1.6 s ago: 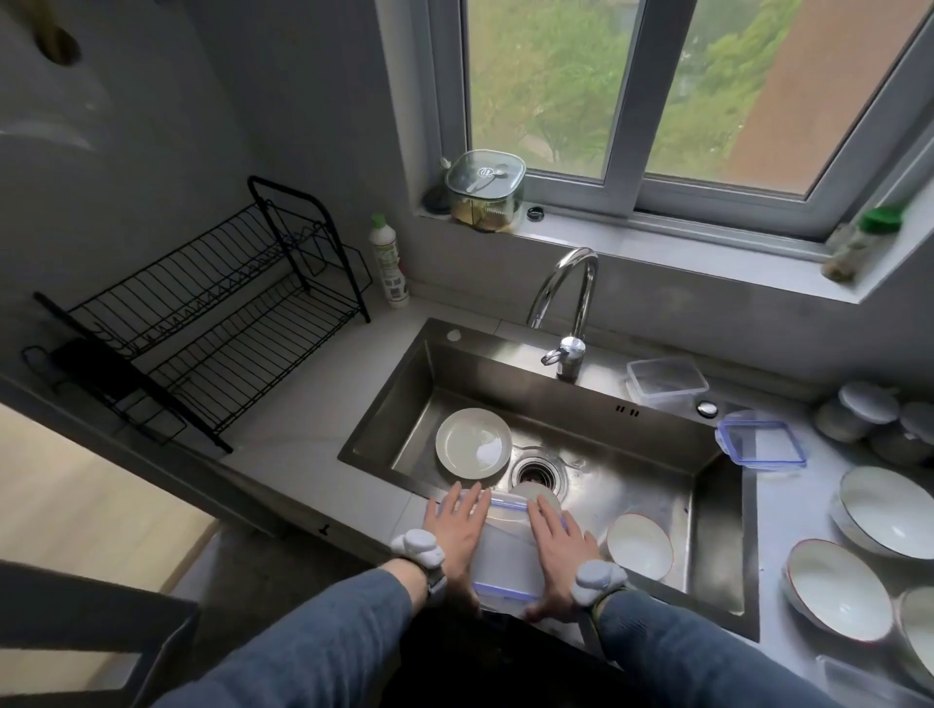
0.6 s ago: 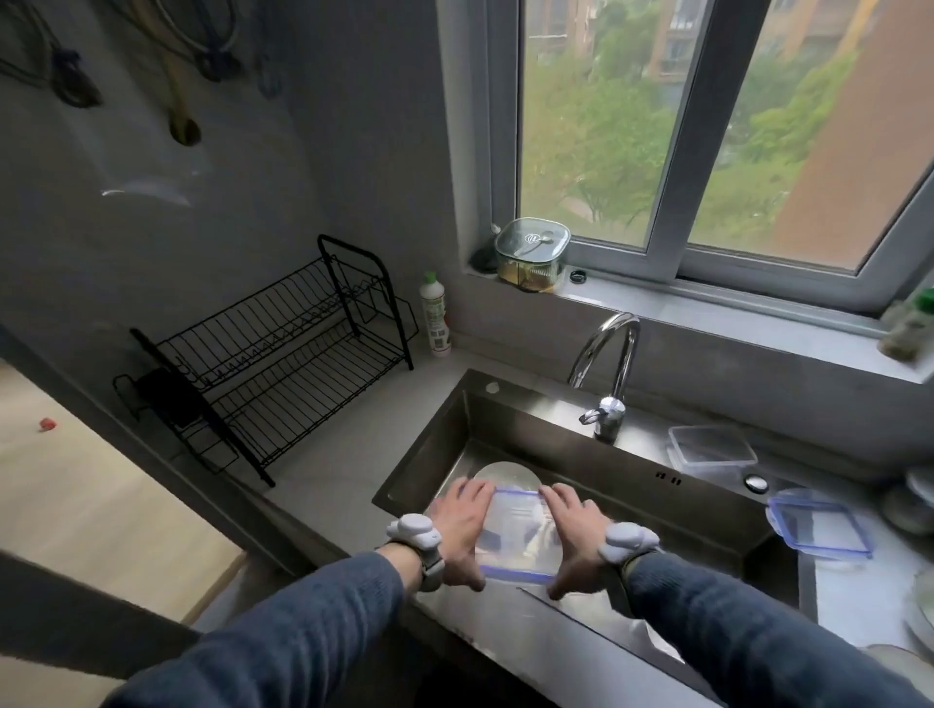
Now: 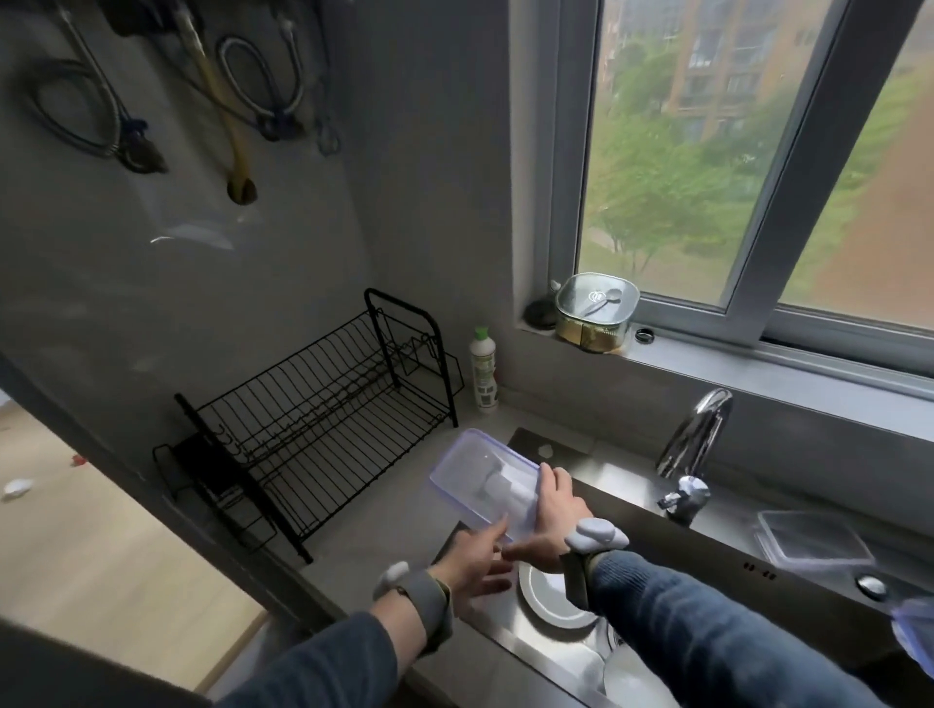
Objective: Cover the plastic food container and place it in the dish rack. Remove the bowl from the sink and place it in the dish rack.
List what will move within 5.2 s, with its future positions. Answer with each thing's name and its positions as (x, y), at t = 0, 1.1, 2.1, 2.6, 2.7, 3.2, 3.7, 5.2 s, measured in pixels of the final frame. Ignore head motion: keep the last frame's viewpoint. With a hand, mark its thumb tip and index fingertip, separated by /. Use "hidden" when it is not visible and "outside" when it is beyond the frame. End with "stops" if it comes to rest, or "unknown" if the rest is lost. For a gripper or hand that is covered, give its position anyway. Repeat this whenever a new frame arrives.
large clear food container with blue-trimmed lid: (486, 482) (406, 416) stops
small red-rimmed bowl: (636, 677) (636, 677) (636, 677) (636, 677) (636, 677) (649, 683) (640, 687) (464, 479)
small red-rimmed bowl: outside outside outside outside outside outside outside (572, 506)
left hand: (513, 515)/(516, 543) (387, 419)/(402, 433) (494, 518)/(502, 506) (591, 667)/(593, 651) (599, 660)/(594, 644) (629, 680)/(609, 651) (604, 663)/(602, 665) (432, 468)/(425, 492)
right hand: (494, 545)/(543, 464) (516, 530)/(535, 508) (584, 655)/(602, 645) outside outside outside outside (610, 502)/(607, 506)

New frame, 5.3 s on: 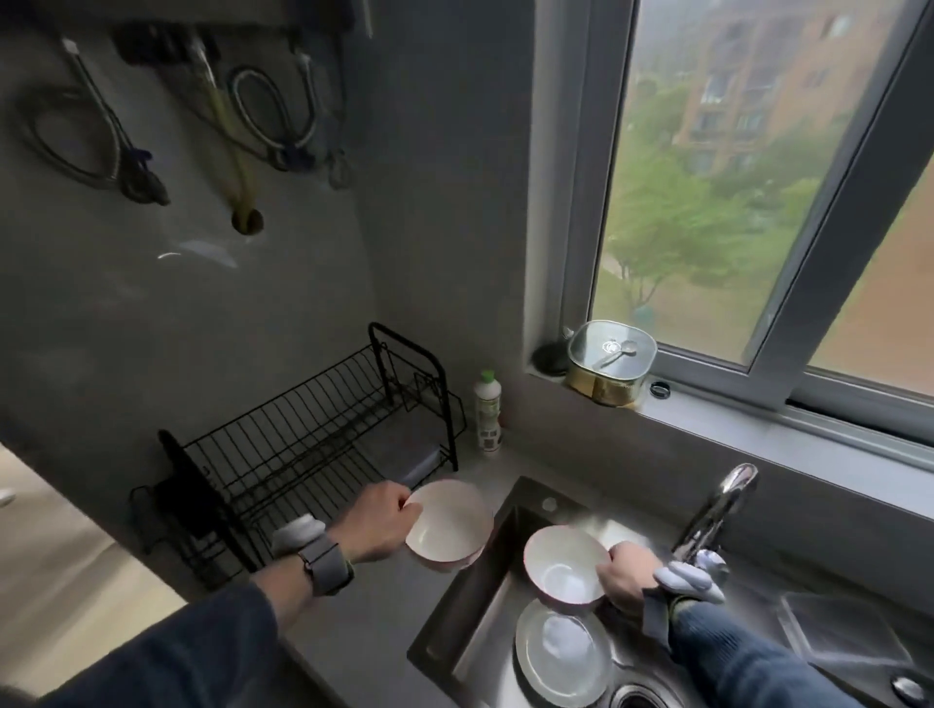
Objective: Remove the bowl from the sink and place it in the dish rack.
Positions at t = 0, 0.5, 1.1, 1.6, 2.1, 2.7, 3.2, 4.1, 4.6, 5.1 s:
small red-rimmed bowl: (448, 524) (365, 370) (372, 378) (367, 377) (367, 390) stops
small red-rimmed bowl: (566, 566) (496, 460) (468, 458) (454, 443) (414, 408) (362, 353) (371, 367) stops
left hand: (415, 501)/(401, 527) (330, 371)/(328, 386) (341, 379)/(341, 389) (350, 367)/(334, 374) (386, 448)/(413, 352) (367, 376)/(359, 335) (380, 383)/(360, 344) (451, 479)/(468, 450) (528, 657)/(547, 627) outside
right hand: (603, 561)/(608, 561) (523, 448)/(528, 464) (492, 448)/(499, 465) (480, 433)/(482, 448) (425, 392)/(435, 410) (451, 420)/(449, 428) (469, 453)/(460, 458) (511, 580)/(503, 583) outside outside

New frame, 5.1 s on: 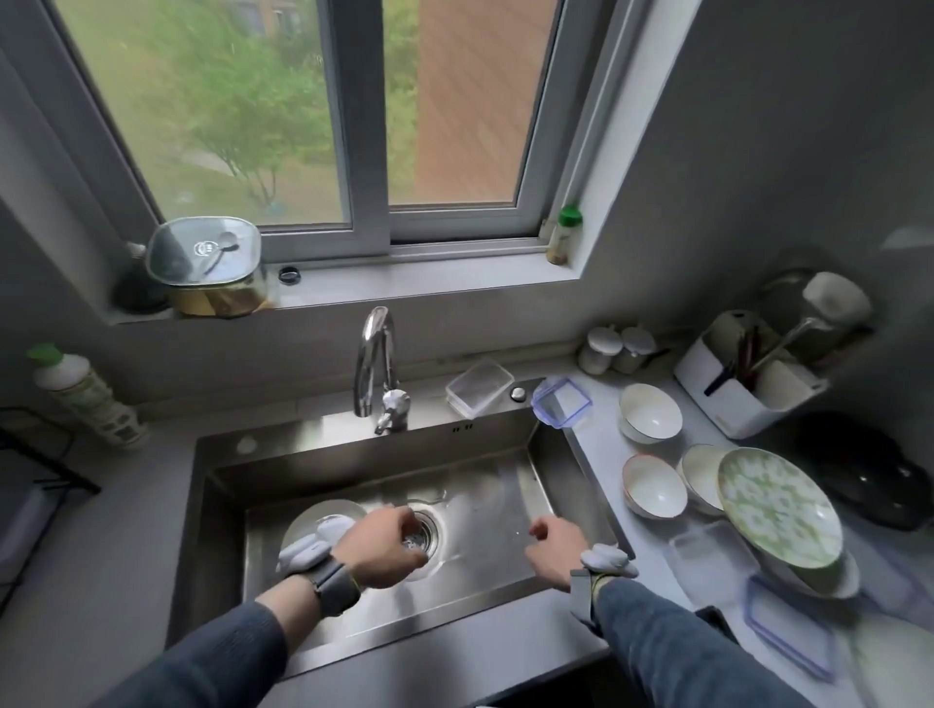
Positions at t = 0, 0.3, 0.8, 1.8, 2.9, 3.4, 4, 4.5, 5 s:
small red-rimmed bowl: (654, 486) (654, 486) (644, 482) (453, 478) (389, 497) (257, 498) outside outside outside
larger dark-rimmed white bowl: (649, 413) (649, 413) (649, 413) (649, 413) (583, 435) (405, 470) (101, 474) outside outside
left hand: (425, 553)/(420, 536) (486, 519)/(477, 497) (519, 522)/(506, 500) (489, 492)/(464, 494) (422, 510)/(404, 525) (274, 519)/(252, 524) outside outside outside
right hand: (529, 548)/(527, 535) (603, 505)/(607, 480) (645, 525)/(647, 519) (609, 438)/(602, 411) (597, 425)/(605, 431) (414, 469)/(426, 465) (98, 474)/(125, 465) outside outside

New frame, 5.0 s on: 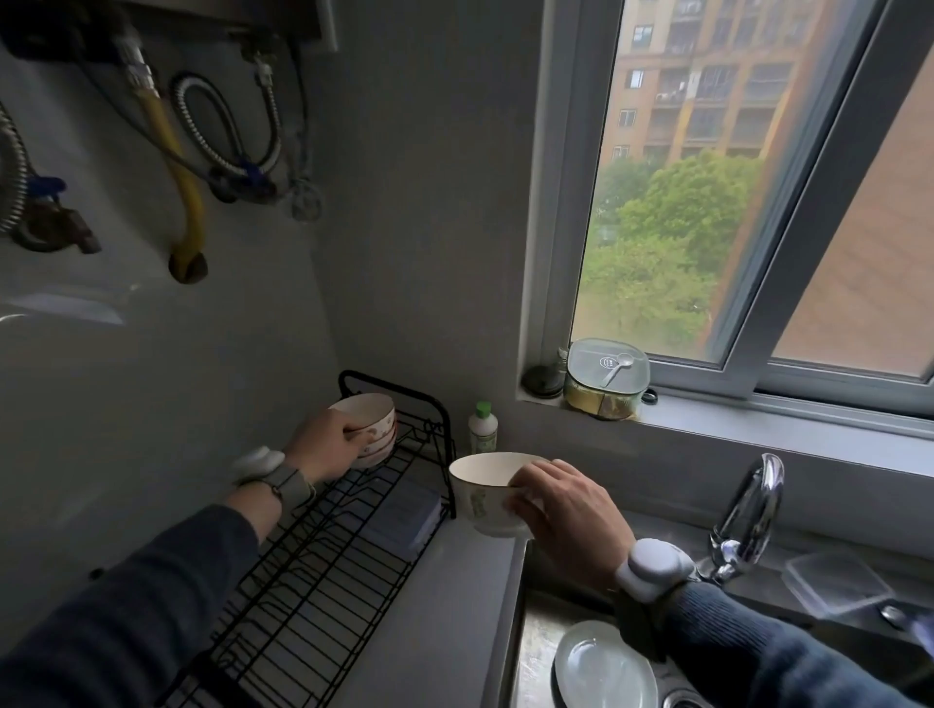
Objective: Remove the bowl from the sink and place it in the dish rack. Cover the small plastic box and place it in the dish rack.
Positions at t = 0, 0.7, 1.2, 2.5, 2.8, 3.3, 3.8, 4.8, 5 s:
larger dark-rimmed white bowl: (495, 492) (468, 498) (383, 500) (289, 501) (287, 505) (300, 508) stops
small blue-rimmed lid: (924, 631) (924, 631) (924, 631) (924, 631) (924, 631) (924, 631) (924, 631) outside outside
left hand: (372, 431)/(363, 440) (373, 449)/(373, 423) (368, 546)/(342, 526) (295, 550)/(273, 513) (293, 562)/(260, 503) (535, 689)/(556, 643) outside (860, 652)/(843, 616) (842, 645)/(836, 619)
right hand: (509, 496)/(517, 496) (479, 507)/(486, 507) (425, 537)/(412, 492) (473, 583)/(467, 547) (484, 596)/(477, 559) outside outside outside outside

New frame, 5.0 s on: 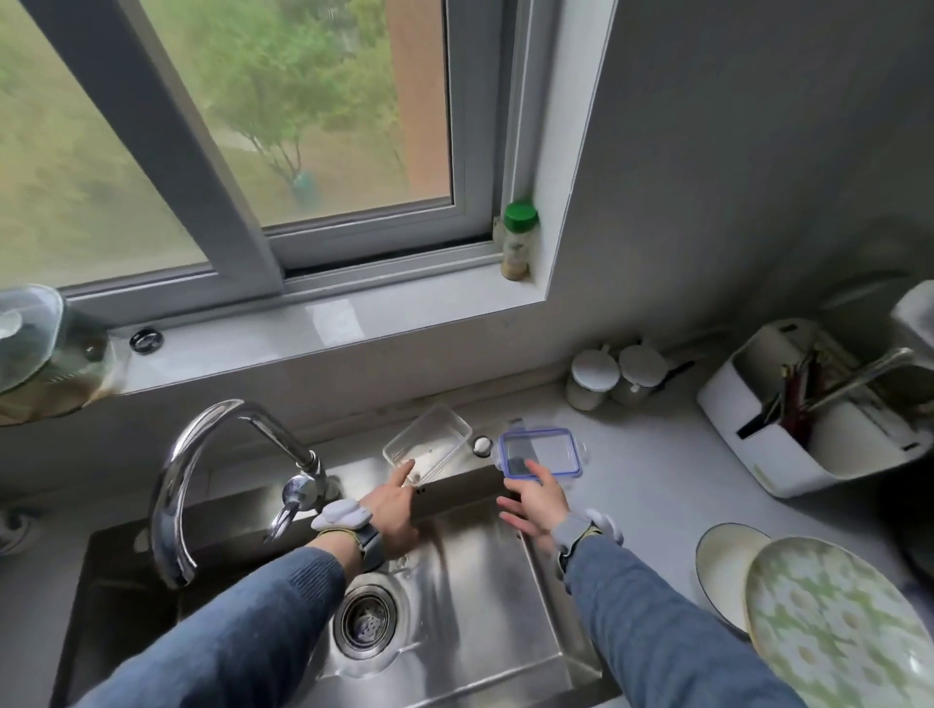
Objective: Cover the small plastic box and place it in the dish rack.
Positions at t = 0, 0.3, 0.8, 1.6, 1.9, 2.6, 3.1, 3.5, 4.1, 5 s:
small clear plastic box: (428, 442) (429, 450) outside outside outside outside outside outside outside outside
small blue-rimmed lid: (540, 453) (543, 451) (410, 598) outside outside outside outside outside outside outside
left hand: (412, 523)/(423, 487) (418, 516)/(426, 499) outside outside outside outside outside outside outside outside
right hand: (507, 484)/(522, 464) (531, 466)/(532, 466) (446, 592)/(462, 561) outside outside outside outside outside outside outside

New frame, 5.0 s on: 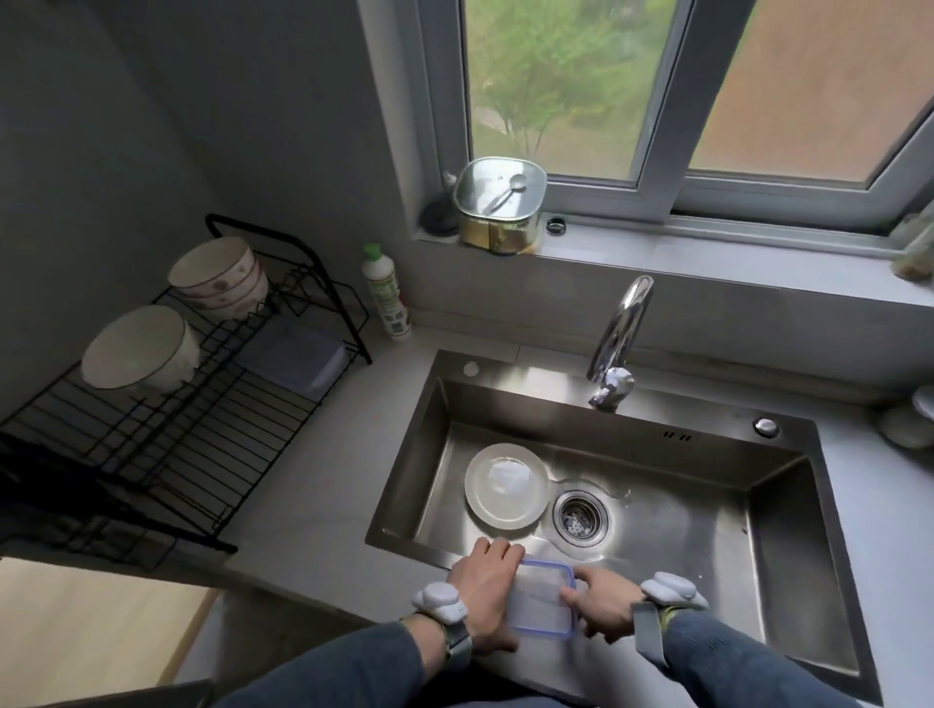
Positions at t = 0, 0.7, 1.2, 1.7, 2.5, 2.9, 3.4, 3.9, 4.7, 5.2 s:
small clear plastic box: (536, 604) (363, 397) (288, 359) (295, 348) (294, 337) (299, 332) (287, 339) stops
small blue-rimmed lid: (537, 597) (365, 389) (289, 352) (294, 342) (293, 331) (297, 326) (285, 331) stops
small white plate: (506, 486) (506, 486) (506, 486) (506, 486) (508, 490) (509, 492) (492, 467) (421, 439) (276, 426) (238, 426)
left hand: (508, 639)/(516, 563) (362, 414)/(362, 422) (300, 361)/(308, 379) (286, 337)/(306, 356) (290, 344)/(302, 353) (297, 336)/(306, 350) (385, 437)/(374, 430) (381, 472)/(382, 495) (265, 473)/(267, 465) (247, 468)/(265, 458)
right hand: (558, 584)/(554, 579) (391, 397)/(397, 422) (424, 449)/(432, 460) (493, 490)/(517, 496) unknown

